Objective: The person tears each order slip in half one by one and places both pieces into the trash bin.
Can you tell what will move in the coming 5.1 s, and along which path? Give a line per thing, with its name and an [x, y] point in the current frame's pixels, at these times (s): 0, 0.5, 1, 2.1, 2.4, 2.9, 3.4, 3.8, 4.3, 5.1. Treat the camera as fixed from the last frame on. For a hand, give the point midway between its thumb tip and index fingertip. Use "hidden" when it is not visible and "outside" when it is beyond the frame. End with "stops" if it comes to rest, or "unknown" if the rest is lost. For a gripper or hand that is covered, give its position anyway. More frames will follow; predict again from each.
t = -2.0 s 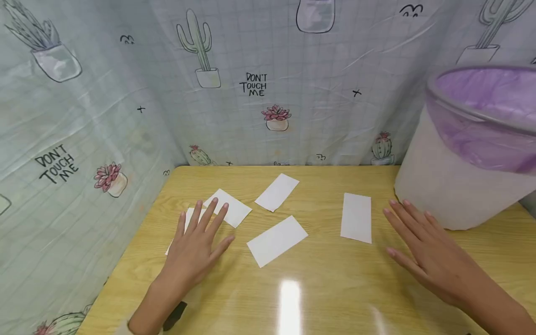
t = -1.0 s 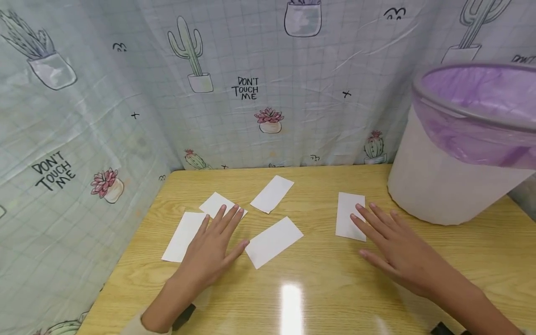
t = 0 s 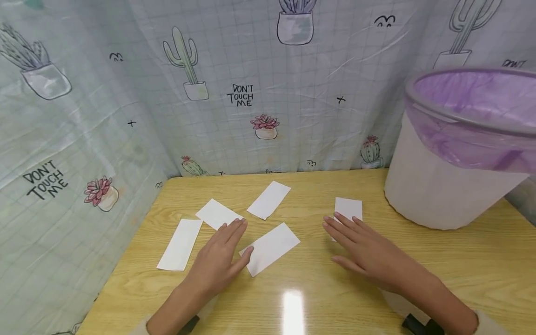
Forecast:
white paper order slip: [271, 248] [271, 248] [271, 248] [272, 249] [270, 250] [273, 254] [274, 251] [275, 248] [277, 245] [285, 245]
left hand: [248, 236] [251, 240] [259, 251] [265, 251] [263, 254] [268, 262] [266, 255] [273, 252] [272, 244] [278, 232]
right hand: [326, 241] [309, 244] [292, 256] [277, 246] [277, 248] [282, 254] [283, 250] [284, 249] [282, 238] [287, 233]

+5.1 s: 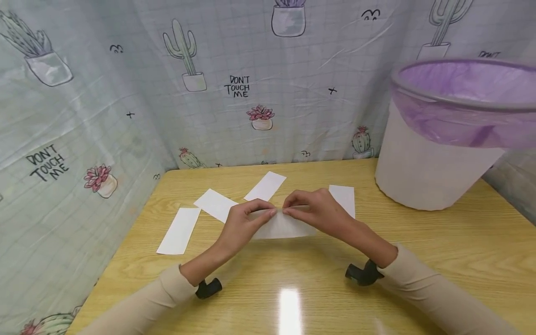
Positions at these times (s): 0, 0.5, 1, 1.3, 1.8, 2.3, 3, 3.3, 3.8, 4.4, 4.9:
white paper order slip: [281, 224] [288, 222] [293, 219] [295, 216] [299, 211] [304, 205] [308, 202] [308, 202] [309, 203] [343, 198] [380, 189]
left hand: [275, 212] [283, 207] [285, 202] [286, 199] [290, 193] [295, 185] [298, 181] [298, 181] [300, 183] [299, 180] [300, 177]
right hand: [283, 213] [287, 207] [292, 202] [295, 199] [301, 193] [305, 186] [312, 182] [312, 183] [314, 184] [341, 180] [378, 173]

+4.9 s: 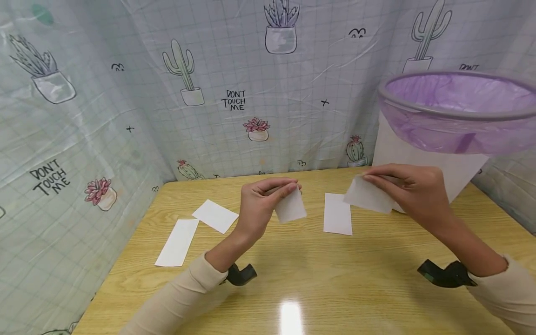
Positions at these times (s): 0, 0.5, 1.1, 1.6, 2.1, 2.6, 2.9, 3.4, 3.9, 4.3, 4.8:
white paper order slip: [370, 194] [391, 190] [405, 189] [408, 184] [411, 171] [431, 154] [442, 145] [459, 142] [464, 130] [475, 129] [475, 116]
torn half of white paper slip: [290, 205] [297, 199] [315, 192] [325, 170] [329, 154] [334, 146] [349, 141] [368, 135] [375, 124] [390, 112] [395, 106]
left hand: [294, 184] [301, 182] [319, 175] [332, 154] [337, 137] [342, 129] [359, 126] [381, 115] [388, 104] [404, 92] [411, 86]
right hand: [368, 179] [385, 173] [400, 170] [399, 166] [401, 155] [417, 133] [435, 126] [452, 117] [458, 104] [469, 98] [465, 86]

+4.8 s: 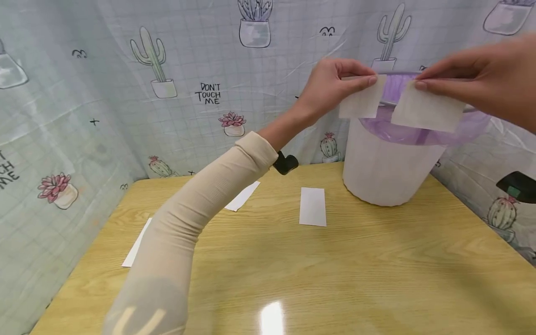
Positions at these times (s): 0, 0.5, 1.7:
white paper order slip: [430, 107] [430, 95] [436, 75]
torn half of white paper slip: [362, 98] [371, 89] [374, 71]
left hand: [375, 79] [388, 68] [391, 51]
right hand: [420, 80] [425, 68] [429, 48]

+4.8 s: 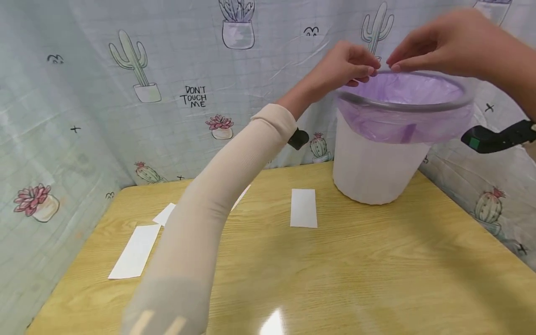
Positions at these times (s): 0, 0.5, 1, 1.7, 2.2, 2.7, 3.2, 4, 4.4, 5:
white paper order slip: [304, 207] [304, 207] [304, 207] [304, 207] [304, 207] [303, 205] [305, 208] [300, 214] [303, 217] [302, 218]
left hand: [375, 70] [349, 107] [322, 155] [301, 183] [299, 199] [302, 218] [289, 223] [295, 220] [295, 222] [297, 224]
right hand: [398, 67] [376, 107] [355, 160] [327, 197] [315, 208] [310, 214] [313, 225] [307, 217] stops

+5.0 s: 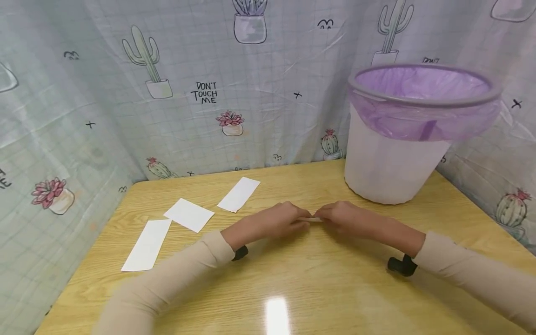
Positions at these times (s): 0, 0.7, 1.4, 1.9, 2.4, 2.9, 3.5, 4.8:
white paper order slip: [313, 220] [315, 219] [317, 212] [317, 205] [319, 202] [316, 201] [327, 201] [319, 194]
left hand: [308, 225] [305, 210] [311, 198] [309, 191] [311, 187] [307, 184] [315, 185] [310, 178]
right hand: [319, 220] [317, 210] [318, 201] [318, 192] [323, 189] [320, 186] [331, 187] [326, 180]

